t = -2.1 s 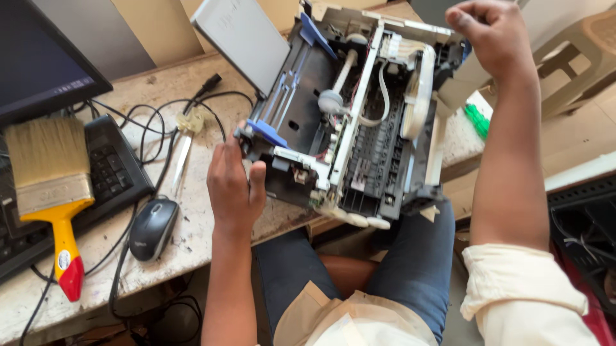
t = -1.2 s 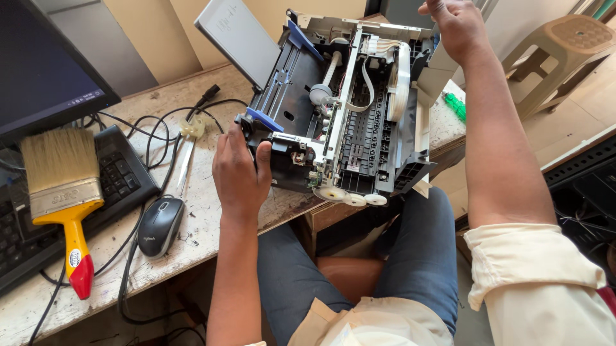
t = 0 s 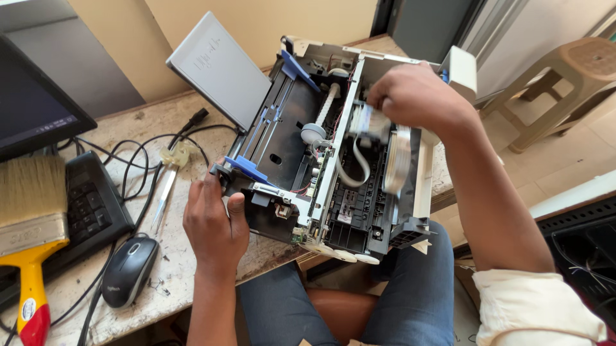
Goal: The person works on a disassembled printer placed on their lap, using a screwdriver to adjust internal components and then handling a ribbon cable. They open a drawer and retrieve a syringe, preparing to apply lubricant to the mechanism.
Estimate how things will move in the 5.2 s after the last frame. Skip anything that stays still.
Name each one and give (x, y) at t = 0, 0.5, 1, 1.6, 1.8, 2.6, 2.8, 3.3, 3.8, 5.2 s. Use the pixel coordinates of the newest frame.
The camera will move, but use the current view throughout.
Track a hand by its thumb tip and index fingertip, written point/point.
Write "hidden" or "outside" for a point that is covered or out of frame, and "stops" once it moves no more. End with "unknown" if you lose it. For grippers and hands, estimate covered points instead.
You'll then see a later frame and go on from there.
disassembled inkjet printer: (332, 154) (316, 153) (321, 145) stops
white ink damper assembly with tubes: (373, 123) (319, 178) (331, 189) stops
left hand: (240, 189)/(223, 163) (182, 166)/(168, 149) (186, 181)/(168, 163) (299, 210)/(291, 182) (299, 216)/(292, 179) (352, 212)/(338, 199) (353, 206)/(343, 196) (346, 200)/(335, 192) (358, 199)/(350, 197) (362, 197)/(355, 192)
right hand: (397, 103)/(373, 108) (354, 159)/(334, 153) (346, 162)/(322, 159) (327, 163)/(313, 159) (332, 154)/(324, 150) (359, 194)/(354, 186) (359, 191)/(353, 184) (362, 168)/(355, 165) (363, 165)/(357, 162) (376, 178)/(374, 165)

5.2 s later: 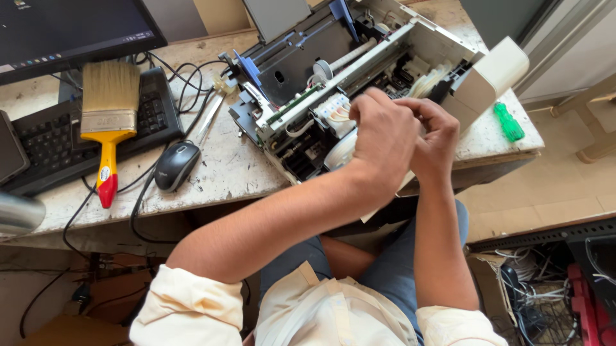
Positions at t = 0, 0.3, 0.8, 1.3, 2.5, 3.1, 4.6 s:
left hand: (378, 134)/(372, 128) (369, 127)/(367, 117) (377, 112)/(364, 105) (321, 118)/(306, 101) (281, 139)/(267, 120) (278, 137)/(269, 119) (269, 142)/(267, 120)
right hand: (395, 116)/(396, 105) (396, 114)/(399, 106) (400, 111)/(401, 104) (381, 129)/(372, 122) (384, 122)/(379, 114) (381, 132)/(363, 125) (374, 128)/(359, 117)

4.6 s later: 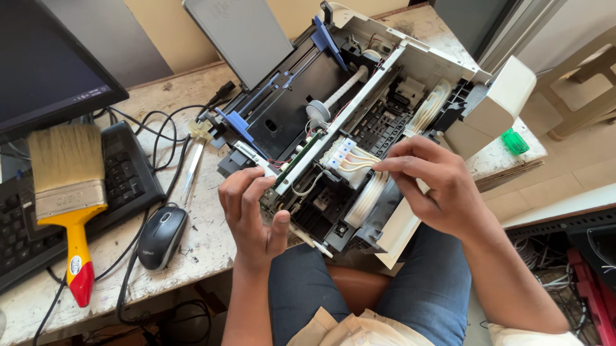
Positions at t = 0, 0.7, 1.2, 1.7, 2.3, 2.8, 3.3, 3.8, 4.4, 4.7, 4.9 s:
white ink damper assembly with tubes: (348, 160) (349, 158) (346, 154) (352, 154) (350, 151) (350, 154) (350, 153) (349, 155) (352, 154) (356, 150) (359, 150)
left hand: (284, 211)/(273, 180) (287, 213)/(276, 179) (291, 213)/(278, 178) (291, 208)/(281, 179) (290, 207)/(280, 178) (288, 206)/(277, 178) (287, 204)/(276, 177) (297, 192)/(280, 168) (317, 165)/(328, 149) (323, 174)/(331, 136) (327, 182)/(341, 134)
right hand: (397, 174)/(380, 166) (382, 151)/(365, 153) (372, 175)/(370, 163) (373, 167)/(372, 145) (373, 154)/(375, 138) (392, 166)/(378, 157) (393, 165)/(384, 159) (383, 140)/(375, 133) (375, 140)/(367, 139) (383, 144)/(385, 145) (382, 145)/(384, 146)

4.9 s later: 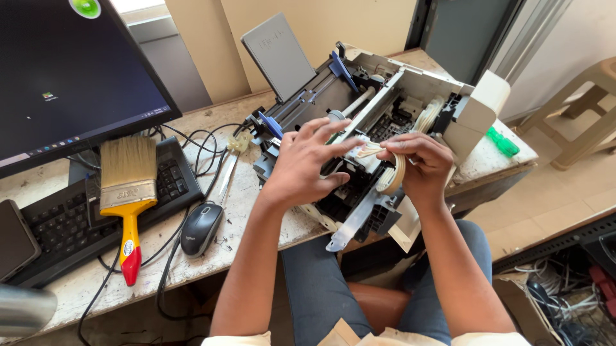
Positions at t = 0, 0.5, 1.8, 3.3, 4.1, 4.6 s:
white ink damper assembly with tubes: (370, 152) (372, 151) (369, 155) (373, 159) (375, 157) (398, 136)
left hand: (345, 182)/(355, 141) (357, 185)/(352, 140) (343, 168)/(348, 146) (340, 176)/(354, 130) (342, 177)/(361, 125) (361, 173)/(354, 114)
right hand: (388, 149)/(390, 148) (388, 153)/(391, 135) (391, 139)/(387, 130) (391, 138)/(391, 131) (400, 136)/(398, 130) (428, 108)/(425, 102)

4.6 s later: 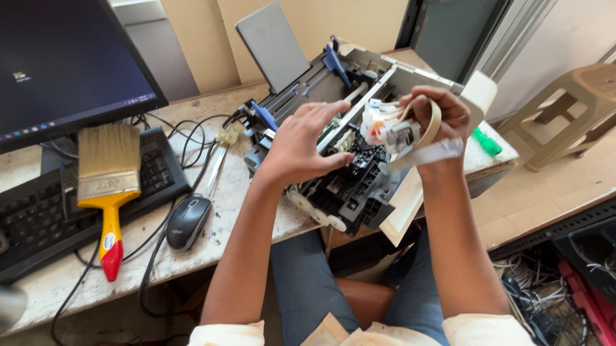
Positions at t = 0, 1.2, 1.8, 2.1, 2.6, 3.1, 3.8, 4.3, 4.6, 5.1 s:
white ink damper assembly with tubes: (389, 126) (385, 111) (394, 109) (394, 105) (391, 111) (391, 111) (391, 127) (390, 124) (387, 117) (389, 111)
left hand: (351, 162)/(345, 102) (326, 117)/(324, 102) (326, 115)/(326, 104) (325, 116)/(326, 106) (324, 120)/(326, 111) (324, 120)/(326, 111) (326, 122)/(328, 114) (326, 123)/(327, 115) (334, 124)/(333, 113) (380, 138)/(363, 122)
right hand: (420, 98)/(416, 91) (387, 95)/(379, 87) (414, 88)/(406, 92) (416, 91)/(410, 91) (421, 99)/(400, 79) (390, 121)/(407, 93) (381, 124)/(390, 100) (393, 147)/(378, 95) (387, 133)/(386, 88) (387, 132)/(384, 84)

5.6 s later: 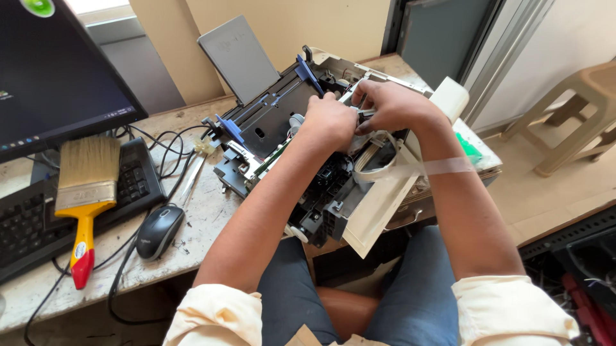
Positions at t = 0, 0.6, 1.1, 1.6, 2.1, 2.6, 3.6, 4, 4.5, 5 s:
wooden tool drawer: (409, 211) (409, 211) (409, 211) (409, 211) (409, 211) (407, 209) (450, 272) stops
left hand: (346, 147)/(344, 132) (347, 123)/(347, 120) (339, 130)/(344, 106) (370, 195)/(366, 186) (324, 184)/(308, 208) (355, 185)/(339, 199) (324, 268)/(315, 260) (370, 299)/(366, 283) (371, 297)/(374, 292) (375, 294)/(374, 291)
right hand: (361, 135)/(359, 102) (356, 118)/(352, 113) (359, 100)/(358, 92) (487, 184)/(485, 190) (411, 195)/(407, 210) (403, 204)/(407, 218) outside/(459, 335) (496, 258)/(484, 250) (453, 246)/(458, 240) (452, 244)/(455, 234)

